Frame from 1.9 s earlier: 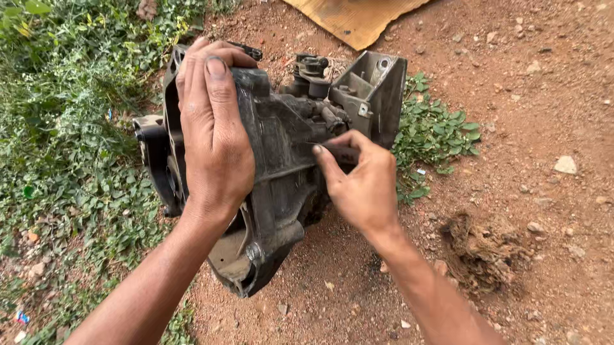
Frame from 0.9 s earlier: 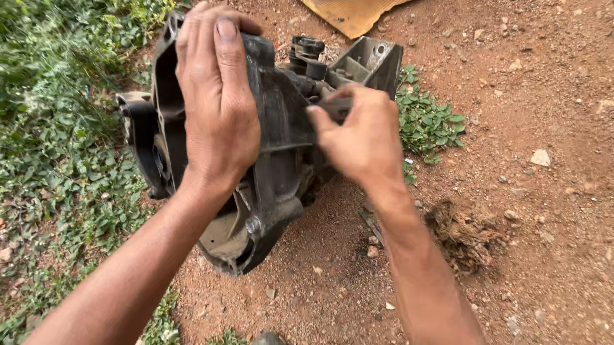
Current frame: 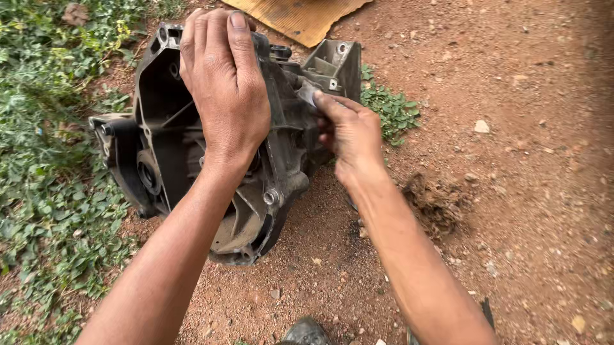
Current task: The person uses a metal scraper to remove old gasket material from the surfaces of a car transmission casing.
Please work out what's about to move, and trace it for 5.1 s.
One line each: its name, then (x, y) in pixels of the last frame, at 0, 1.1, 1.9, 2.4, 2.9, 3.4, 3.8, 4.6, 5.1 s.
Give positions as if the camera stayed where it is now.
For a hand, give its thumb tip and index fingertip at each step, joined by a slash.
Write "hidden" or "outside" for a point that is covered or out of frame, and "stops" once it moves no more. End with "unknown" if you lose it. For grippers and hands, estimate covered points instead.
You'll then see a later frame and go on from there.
dark metal transmission casing: (245, 134) (285, 124) (281, 123) (289, 120) (287, 118) (290, 115) (289, 117) (285, 125) (276, 127)
flat metal scraper blade: (312, 95) (331, 119) (319, 106) (338, 117) (325, 102) (338, 99) (312, 100) (335, 120) (337, 123)
left hand: (238, 27)/(243, 23) (267, 41)/(268, 39) (255, 40)/(258, 43) (253, 39)/(265, 44) (248, 34)/(260, 50) (252, 32)/(261, 50) (254, 36)/(261, 50) (249, 44)/(258, 53) (242, 43)/(254, 55)
right hand: (316, 105)/(318, 105) (321, 106)/(319, 117) (310, 97)/(310, 110) (323, 126)/(324, 109) (313, 117)/(316, 103) (316, 111)/(318, 112) (313, 115)/(309, 108) (318, 123)/(316, 124) (319, 120)/(320, 122)

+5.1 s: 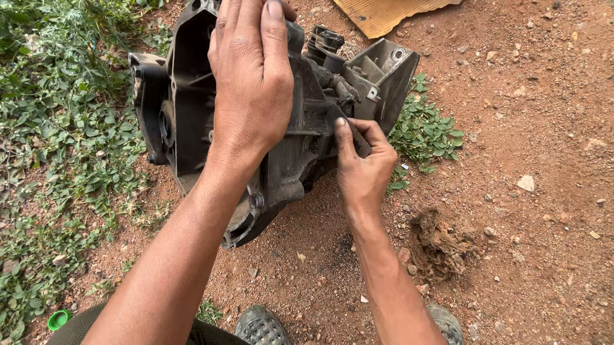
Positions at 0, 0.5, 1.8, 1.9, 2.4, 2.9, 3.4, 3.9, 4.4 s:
flat metal scraper blade: (355, 136) (338, 137) (333, 136) (342, 140) (342, 140) (325, 132) (314, 130) (316, 136) (318, 143)
right hand: (338, 127)/(339, 128) (328, 122)/(330, 127) (323, 124)/(324, 128) (328, 125)/(327, 130) (325, 125)/(325, 131) (314, 125)/(313, 125) (322, 145)/(316, 128) (309, 128)/(309, 119) (313, 135)/(315, 123)

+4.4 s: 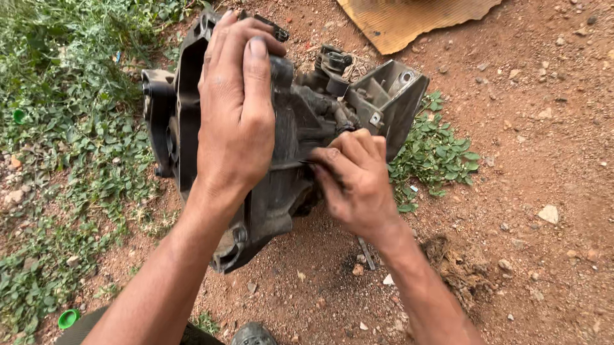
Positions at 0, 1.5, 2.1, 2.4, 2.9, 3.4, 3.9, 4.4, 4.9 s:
dark metal transmission casing: (280, 140) (293, 123) (292, 123) (289, 124) (291, 125) (291, 124) (287, 122) (296, 114) (289, 127)
flat metal scraper blade: (315, 163) (327, 159) (340, 170) (328, 167) (346, 170) (341, 159) (331, 165) (351, 158) (321, 159)
left hand: (257, 40)/(278, 51) (268, 87)/(282, 90) (276, 85)/(291, 80) (271, 82)/(287, 79) (270, 82)/(284, 85) (270, 84)/(286, 81) (266, 75)/(282, 80) (271, 73)/(287, 79) (270, 65)/(280, 76)
right hand: (310, 154)/(312, 142) (318, 164)/(317, 153) (326, 164)/(338, 171) (323, 169)/(329, 170) (327, 165)/(336, 174) (328, 158)/(333, 167) (326, 167)/(326, 168) (342, 166)/(340, 153) (329, 167)/(313, 144)

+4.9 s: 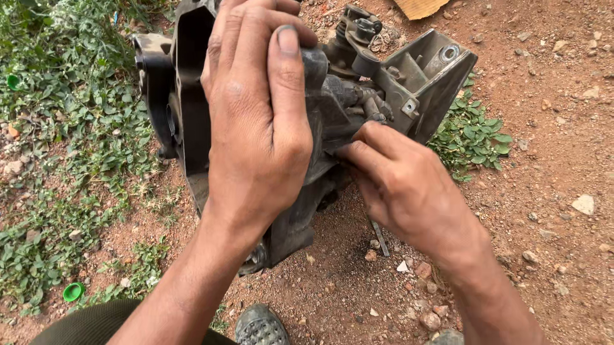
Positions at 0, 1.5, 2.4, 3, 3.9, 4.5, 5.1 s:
dark metal transmission casing: (307, 127) (295, 148) (298, 134) (300, 125) (287, 136) (288, 131) (302, 130)
flat metal scraper blade: (342, 157) (361, 157) (378, 147) (348, 180) (274, 210) (324, 182) (332, 172)
left hand: (284, 43)/(296, 58) (265, 41)/(288, 47) (263, 25)/(291, 52) (266, 49)/(299, 61) (273, 40)/(324, 51) (295, 55)/(320, 58) (280, 50)/(309, 61)
right hand: (350, 167)/(332, 140) (360, 149)/(357, 138) (347, 154)/(343, 144) (323, 180)/(320, 170) (291, 221)/(272, 202) (335, 191)/(319, 179) (315, 188)/(312, 174)

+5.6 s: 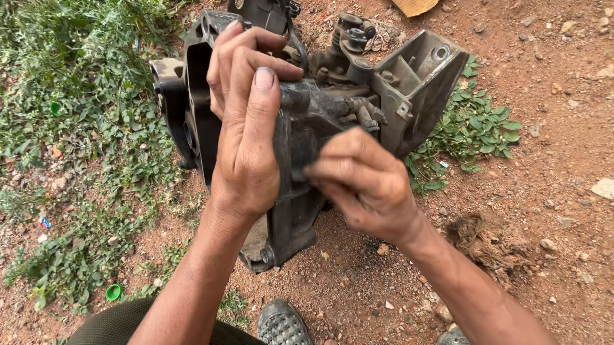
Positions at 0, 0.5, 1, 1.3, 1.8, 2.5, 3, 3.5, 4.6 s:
dark metal transmission casing: (299, 132) (296, 127) (289, 114) (283, 115) (279, 129) (272, 168) (272, 163) (269, 162) (265, 167)
flat metal scraper blade: (317, 182) (333, 167) (315, 186) (311, 184) (327, 165) (344, 185) (331, 189) (305, 188) (313, 190)
left hand: (263, 76)/(295, 84) (263, 76)/(291, 83) (269, 80)/(299, 81) (267, 79)/(295, 77) (266, 88)/(289, 79) (260, 72)/(270, 54) (247, 71)/(263, 47) (247, 67)/(266, 59) (253, 64)/(272, 58)
right hand: (308, 177)/(305, 168) (340, 184)/(327, 167) (337, 192)/(325, 180) (323, 185)/(310, 166) (333, 175)/(324, 160) (335, 188)/(338, 177) (326, 190)/(324, 187) (303, 200)/(307, 198) (317, 204)/(314, 190)

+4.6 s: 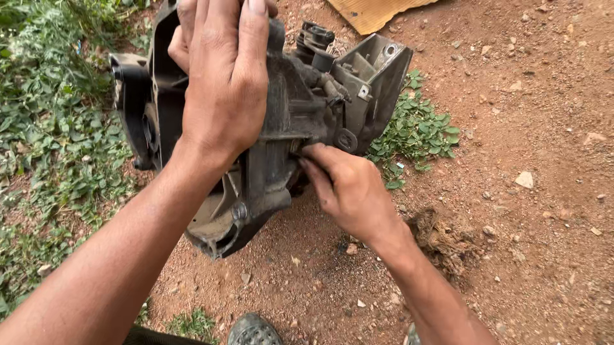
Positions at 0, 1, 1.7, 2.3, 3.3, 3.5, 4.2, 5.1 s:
dark metal transmission casing: (267, 119) (245, 117) (260, 121) (265, 120) (262, 113) (261, 120) (257, 116) (255, 115)
flat metal scraper blade: (305, 156) (313, 171) (328, 170) (310, 172) (299, 178) (319, 155) (301, 169) (321, 144)
left hand: (260, 6)/(273, 10) (253, 1)/outside (259, 7)/(273, 19) (262, 10)/(279, 22) (260, 16)/(273, 3) (253, 16)/(273, 15) (249, 13)/outside (238, 5)/outside
right hand: (310, 169)/(306, 156) (305, 165)/(309, 183) (321, 172)/(325, 175) (309, 179)/(310, 173) (294, 176)/(299, 184) (316, 155)/(318, 169) (311, 189)/(305, 168) (319, 148)/(324, 149)

